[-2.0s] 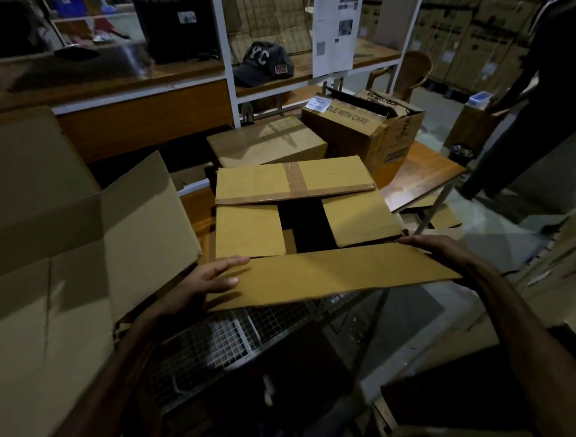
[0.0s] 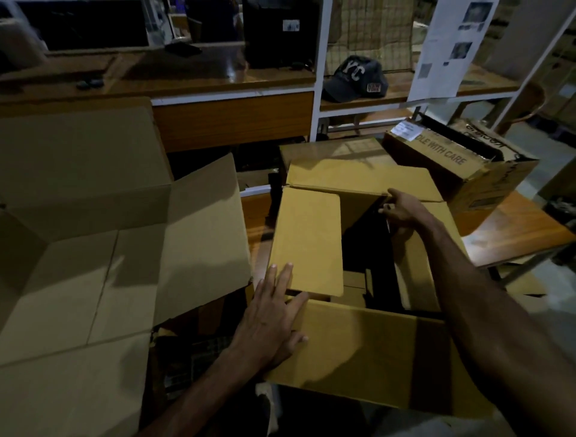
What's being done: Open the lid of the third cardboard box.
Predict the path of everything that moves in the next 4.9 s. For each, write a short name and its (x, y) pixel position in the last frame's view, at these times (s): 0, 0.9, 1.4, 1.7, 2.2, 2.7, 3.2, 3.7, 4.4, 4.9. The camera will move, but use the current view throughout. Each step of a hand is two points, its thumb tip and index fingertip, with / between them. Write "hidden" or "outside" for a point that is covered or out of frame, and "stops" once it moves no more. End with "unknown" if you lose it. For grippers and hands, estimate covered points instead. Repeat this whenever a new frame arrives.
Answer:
yellow cardboard box: (360, 270) (347, 276) (353, 277) (369, 278) (371, 270) (367, 272) (387, 282) (431, 303) (405, 267) outside
left hand: (307, 334)/(306, 291) (279, 279)/(231, 238) (269, 282)/(216, 253) (268, 286)/(230, 257) (282, 294)/(255, 262) (289, 285)/(273, 251) (296, 281)/(278, 242) (323, 273)/(310, 224) (156, 233)/(146, 142) outside
right hand: (378, 214)/(391, 202) (382, 291)/(391, 275) (467, 259)/(478, 227) outside (513, 308)/(497, 309) (478, 307)/(507, 283) (504, 334)/(544, 307) outside outside (194, 373)/(323, 292)

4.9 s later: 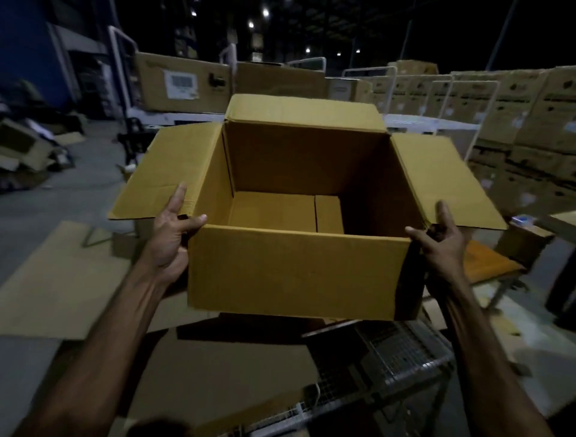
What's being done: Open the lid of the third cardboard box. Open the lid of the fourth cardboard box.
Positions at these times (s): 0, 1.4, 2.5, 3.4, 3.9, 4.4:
yellow cardboard box: (304, 205) (202, 258) (202, 283) (359, 210) stops
left hand: (206, 216)/(187, 183) (100, 272)/(79, 254) (108, 305)/(83, 287) (243, 368)/(225, 331) (342, 318)/(334, 287) (390, 281)/(381, 259)
right hand: (405, 228)/(438, 201) (266, 252)/(285, 230) (269, 273)/(287, 254) (298, 327)/(299, 304) (380, 307)/(375, 296) (429, 280)/(425, 271)

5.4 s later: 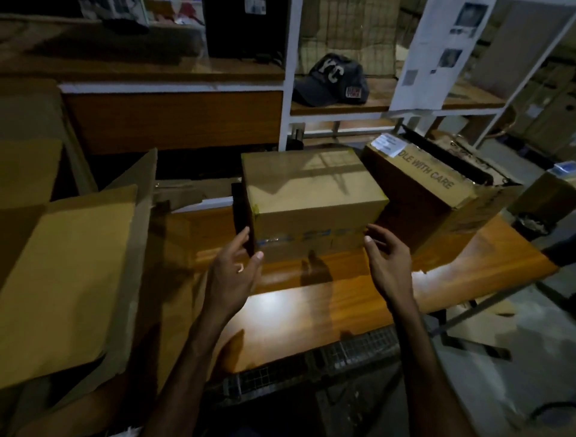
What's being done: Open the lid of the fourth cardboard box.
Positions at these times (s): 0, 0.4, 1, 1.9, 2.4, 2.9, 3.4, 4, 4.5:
tan cardboard box with yellow tape: (311, 203) (316, 206) (313, 205) (319, 210) (298, 221) (312, 220) (317, 222) (310, 223) (310, 227)
left hand: (258, 252)/(245, 224) (269, 206)/(253, 198) (269, 213)/(257, 201) (284, 268)/(255, 251) (262, 268)/(243, 251) (264, 225)/(241, 211) (229, 225)/(249, 232) (243, 250)/(252, 241) (335, 225)/(318, 211)
right hand: (367, 236)/(368, 223) (376, 199)/(383, 193) (374, 189)/(372, 185) (390, 237)/(392, 217) (362, 248)/(363, 227) (374, 205)/(378, 183) (397, 190)/(375, 191) (381, 217)/(371, 194) (345, 211)/(338, 193)

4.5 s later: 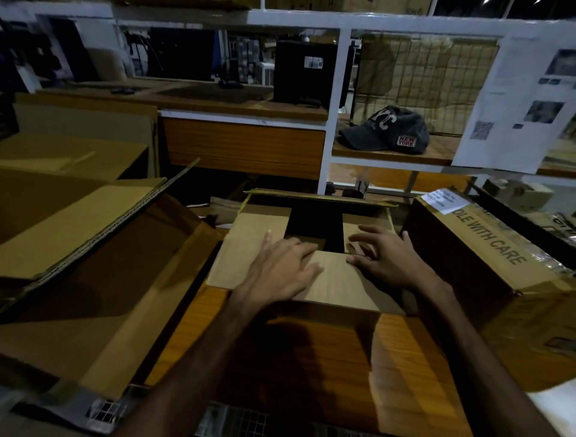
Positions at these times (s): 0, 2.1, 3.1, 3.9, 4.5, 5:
tan cardboard box with yellow tape: (311, 263) (299, 291) (290, 272) (305, 280) (310, 283) (307, 285)
left hand: (323, 261)/(316, 244) (307, 291)/(284, 297) (250, 259)/(234, 263) (249, 258)/(232, 260) (249, 259)/(236, 257) (247, 261)/(241, 257)
right hand: (347, 253)/(349, 234) (337, 209)/(349, 223) (291, 278)/(323, 292) (418, 308)/(410, 275) (405, 310)/(418, 285) (388, 331)/(408, 314)

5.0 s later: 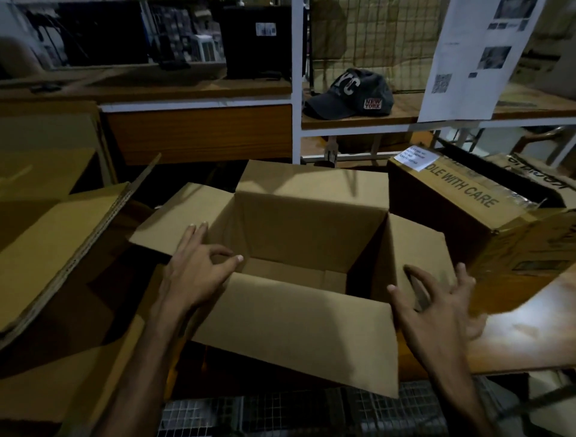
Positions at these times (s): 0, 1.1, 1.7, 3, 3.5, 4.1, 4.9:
tan cardboard box with yellow tape: (308, 266) (297, 260) (290, 263) (51, 86) outside outside outside
left hand: (242, 255)/(234, 251) (224, 248)/(229, 243) (209, 253)/(197, 231) outside outside outside outside
right hand: (392, 291)/(406, 272) (384, 296)/(424, 292) (377, 312)/(419, 286) unknown

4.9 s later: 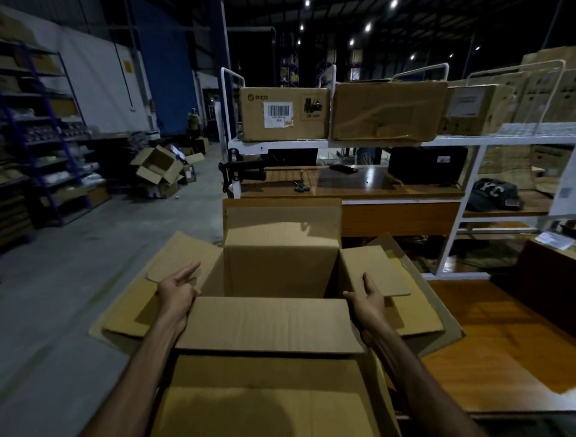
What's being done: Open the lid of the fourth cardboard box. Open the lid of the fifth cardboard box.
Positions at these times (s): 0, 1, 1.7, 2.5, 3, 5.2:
tan cardboard box with yellow tape: (279, 284) (276, 305) (283, 302) (295, 299) stops
"Handle with care" cardboard box: (551, 275) (551, 275) (551, 275) (551, 275) (551, 275) outside
left hand: (193, 295)/(199, 264) (214, 315)/(213, 302) (233, 330)/(222, 315) (549, 435)/(542, 402) (568, 408)/(560, 380) unknown
right hand: (347, 292)/(369, 273) (342, 315)/(358, 294) (349, 314)/(360, 301) (571, 436)/(563, 422) outside outside

